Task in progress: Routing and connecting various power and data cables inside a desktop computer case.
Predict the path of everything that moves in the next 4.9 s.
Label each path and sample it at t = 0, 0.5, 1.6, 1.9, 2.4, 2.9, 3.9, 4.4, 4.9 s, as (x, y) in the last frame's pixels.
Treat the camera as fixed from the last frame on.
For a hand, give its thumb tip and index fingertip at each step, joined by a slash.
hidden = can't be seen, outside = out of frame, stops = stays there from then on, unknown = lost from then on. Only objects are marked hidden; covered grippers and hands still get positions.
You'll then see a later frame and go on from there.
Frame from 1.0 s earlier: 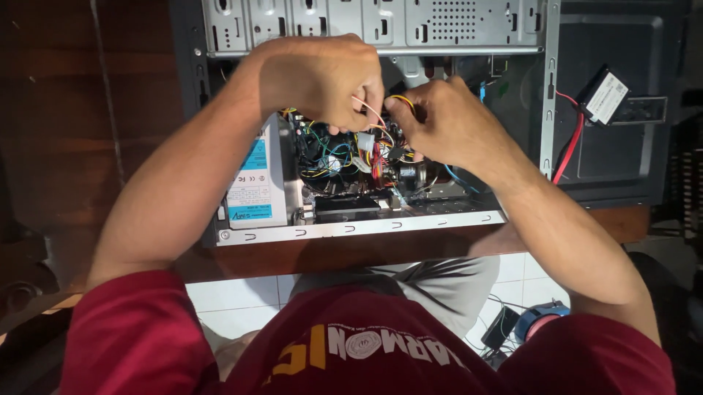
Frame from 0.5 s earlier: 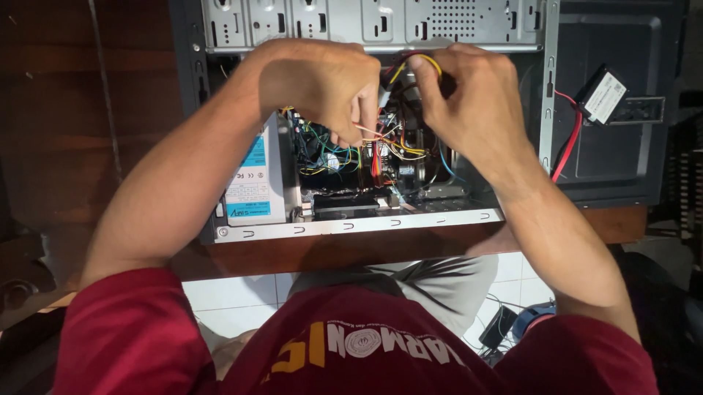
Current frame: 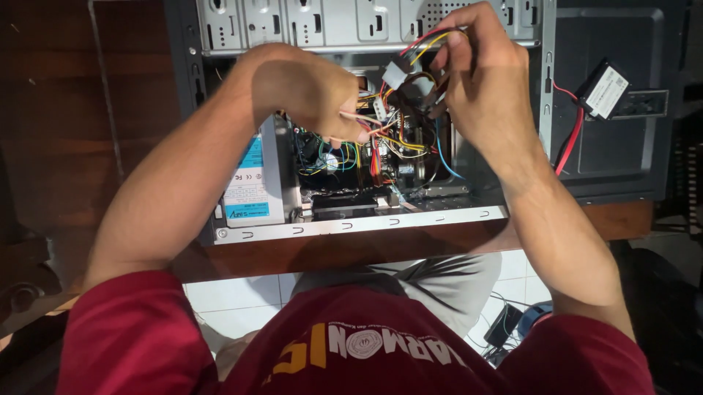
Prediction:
red, yellow and black power cable with white Molex connectors: (409, 64) (404, 66) (402, 76) (401, 76) (408, 53) (428, 48) (414, 59) (415, 50) (421, 52)
bundle of thin multicolored wires: (360, 126) (356, 124) (361, 119) (361, 123) (362, 131) (355, 138) (345, 123) stops
left hand: (353, 138)/(312, 135) (368, 107)/(354, 126) (361, 98)/(364, 112) (370, 102)/(373, 109) (346, 110)/(322, 125) (326, 138)/(330, 142) (395, 89)/(338, 99) (408, 70)/(406, 54) (412, 53)/(402, 60)
right hand: (449, 34)/(440, 29) (438, 42)/(445, 60) (400, 89)/(407, 86) (401, 88)/(408, 82) (432, 48)/(433, 46) (468, 23)/(459, 28) (450, 34)/(435, 44) (461, 29)/(443, 39) (476, 27)/(450, 61)

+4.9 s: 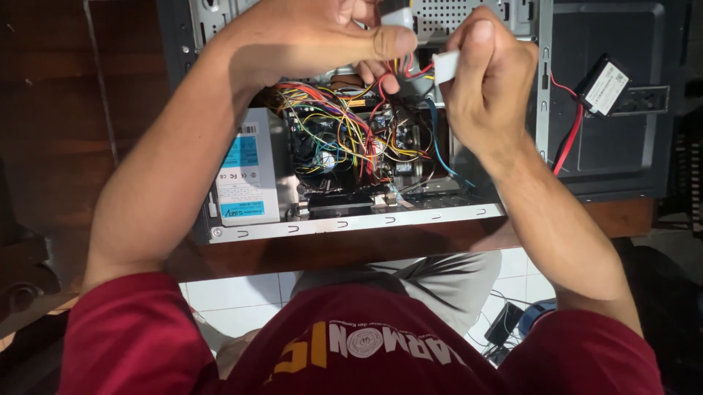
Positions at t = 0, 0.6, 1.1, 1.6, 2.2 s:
red, yellow and black power cable with white Molex connectors: (417, 49) (401, 55) (401, 58) (396, 49) (394, 52)
left hand: (409, 50)/(398, 57) (408, 44)/(389, 70) (413, 43)/(393, 65) (400, 84)/(405, 36) (378, 86)/(404, 41)
right hand: (473, 23)/(447, 58) (454, 72)/(418, 106) (410, 99)/(424, 102) (426, 65)/(427, 91) (407, 86)/(399, 78)

